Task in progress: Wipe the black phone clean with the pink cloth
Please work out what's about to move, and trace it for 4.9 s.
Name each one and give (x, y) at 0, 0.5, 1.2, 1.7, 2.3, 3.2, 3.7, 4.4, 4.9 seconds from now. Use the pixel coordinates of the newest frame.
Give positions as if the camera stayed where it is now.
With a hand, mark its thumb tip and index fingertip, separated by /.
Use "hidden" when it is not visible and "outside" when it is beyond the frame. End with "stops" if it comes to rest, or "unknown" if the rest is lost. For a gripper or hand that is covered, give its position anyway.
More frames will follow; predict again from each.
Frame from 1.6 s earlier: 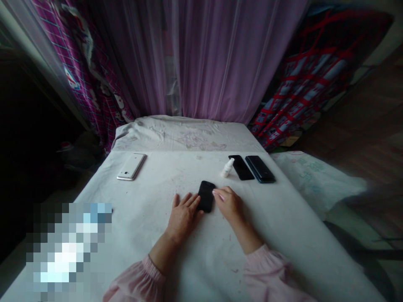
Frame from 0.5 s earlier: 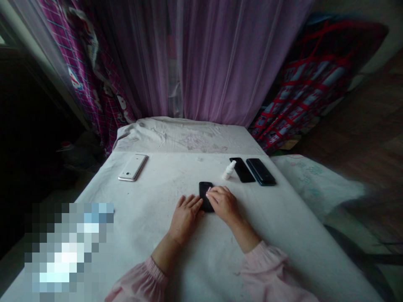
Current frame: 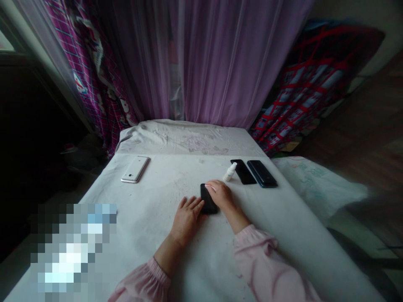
black Samsung phone: (209, 199) (207, 201) (204, 212) (202, 214) (203, 214) stops
small pink cloth: (208, 187) (221, 196) (218, 199) (204, 202) (215, 202) (218, 212) (215, 204) (196, 191) (210, 207)
left hand: (205, 215)/(206, 202) (205, 212)/(203, 204) (194, 221)/(191, 207) (195, 226)/(192, 207) (194, 226)/(192, 207) (195, 223)/(195, 205) (194, 223)/(194, 206) (200, 225)/(199, 217) (197, 216)/(203, 211)
right hand: (208, 185)/(204, 185) (215, 183)/(212, 186) (218, 198)/(213, 196) (204, 202)/(201, 203) (215, 201)/(212, 201) (220, 215)/(214, 213) (218, 204)/(211, 201) (195, 188)/(190, 188) (211, 207)/(206, 206)

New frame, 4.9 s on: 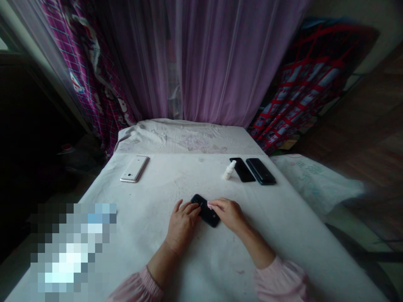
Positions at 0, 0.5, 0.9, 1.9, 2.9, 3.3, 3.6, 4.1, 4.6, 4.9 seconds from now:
small pink cloth: (210, 206) (197, 196) (220, 213) (216, 204) (216, 205) (207, 200) (200, 204) (202, 204) (211, 198) (208, 197)
left hand: (197, 214)/(203, 209) (198, 214)/(203, 210) (198, 213)/(203, 209) (200, 218)/(196, 203) (201, 219)/(195, 201) (195, 219)/(192, 204) (195, 219)/(192, 204) (197, 221)/(196, 205) (201, 224)/(198, 205) (203, 226)/(203, 205)
right hand: (211, 205)/(206, 205) (198, 195)/(193, 196) (221, 211)/(215, 211) (218, 204)/(213, 203) (220, 205)/(214, 202) (208, 201)/(203, 201) (201, 205)/(196, 205) (204, 203)/(199, 203) (213, 197)/(207, 196) (208, 200)/(203, 199)

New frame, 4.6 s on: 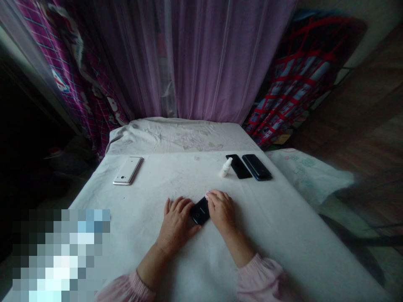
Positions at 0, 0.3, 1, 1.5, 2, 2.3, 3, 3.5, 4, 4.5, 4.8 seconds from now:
small pink cloth: (208, 197) (205, 197) (210, 202) (211, 200) (214, 197) (213, 206) (212, 211) (218, 204) (220, 201) (214, 198) (211, 193)
right hand: (210, 196)/(204, 195) (205, 199)/(201, 198) (212, 204)/(206, 203) (214, 202)/(208, 200) (217, 197)/(211, 195) (215, 208)/(209, 207) (214, 213)/(208, 212) (220, 205)/(215, 204) (223, 202)/(218, 199) (217, 197)/(212, 196) (212, 192)/(209, 191)

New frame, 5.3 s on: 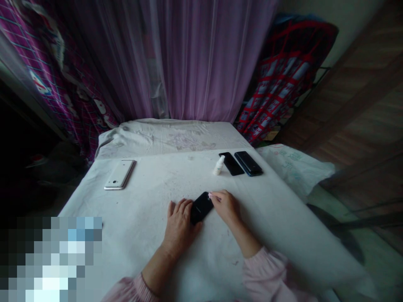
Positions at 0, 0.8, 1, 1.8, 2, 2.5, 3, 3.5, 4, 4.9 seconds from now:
black Samsung phone: (201, 208) (193, 208) stops
small pink cloth: (211, 195) (206, 213) (201, 210) (199, 210) (198, 210) (200, 198) (200, 196) (199, 199) (192, 199) (200, 197)
left hand: (196, 221)/(195, 205) (187, 212)/(185, 201) (199, 221)/(188, 201) (190, 225)/(191, 201) (196, 223)/(187, 201) (189, 220)/(186, 200) (184, 221)/(185, 199) (187, 216)/(184, 200) stops
right hand: (212, 195)/(209, 194) (206, 212)/(201, 213) (201, 210)/(196, 210) (200, 209)/(195, 212) (199, 210)/(194, 214) (200, 199)/(195, 199) (203, 196)/(198, 195) (201, 198)/(197, 197) (193, 198)/(189, 198) (200, 196)/(196, 195)

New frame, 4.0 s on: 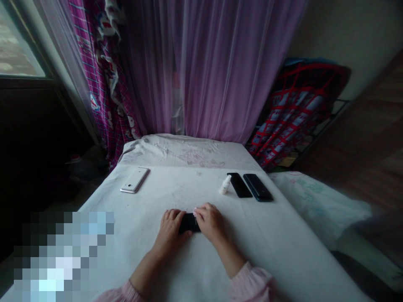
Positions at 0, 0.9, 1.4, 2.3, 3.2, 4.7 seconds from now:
small pink cloth: (196, 214) (204, 213) (207, 227) (210, 219) (194, 214) (200, 226)
right hand: (197, 213)/(193, 213) (205, 213)/(201, 211) (209, 228)/(205, 224) (212, 220)/(207, 215) (192, 215)/(189, 214) (201, 227)/(197, 229)

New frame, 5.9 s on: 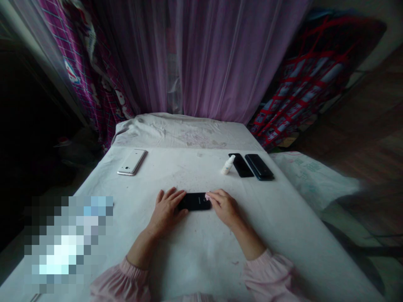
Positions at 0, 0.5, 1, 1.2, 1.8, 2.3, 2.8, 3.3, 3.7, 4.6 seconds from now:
small pink cloth: (208, 197) (204, 196) (209, 192) (222, 193) (217, 197) (202, 200) (194, 185) (197, 189) (201, 189) (208, 196)
left hand: (184, 209)/(187, 193) (184, 210)/(188, 193) (183, 209)/(187, 193) (186, 206)/(184, 191) (190, 222)/(195, 212) (192, 223)/(199, 208) (191, 222)/(199, 210) (193, 224)/(199, 211) (187, 220)/(193, 210) (189, 218)/(187, 198)
right hand: (211, 197)/(204, 196) (208, 195)/(202, 196) (212, 192)/(206, 192) (221, 187)/(219, 184) (214, 190)/(212, 186) (203, 199)/(197, 200) (195, 184)/(190, 183) (199, 191)/(193, 191) (203, 189)/(196, 188) (209, 197)/(203, 196)

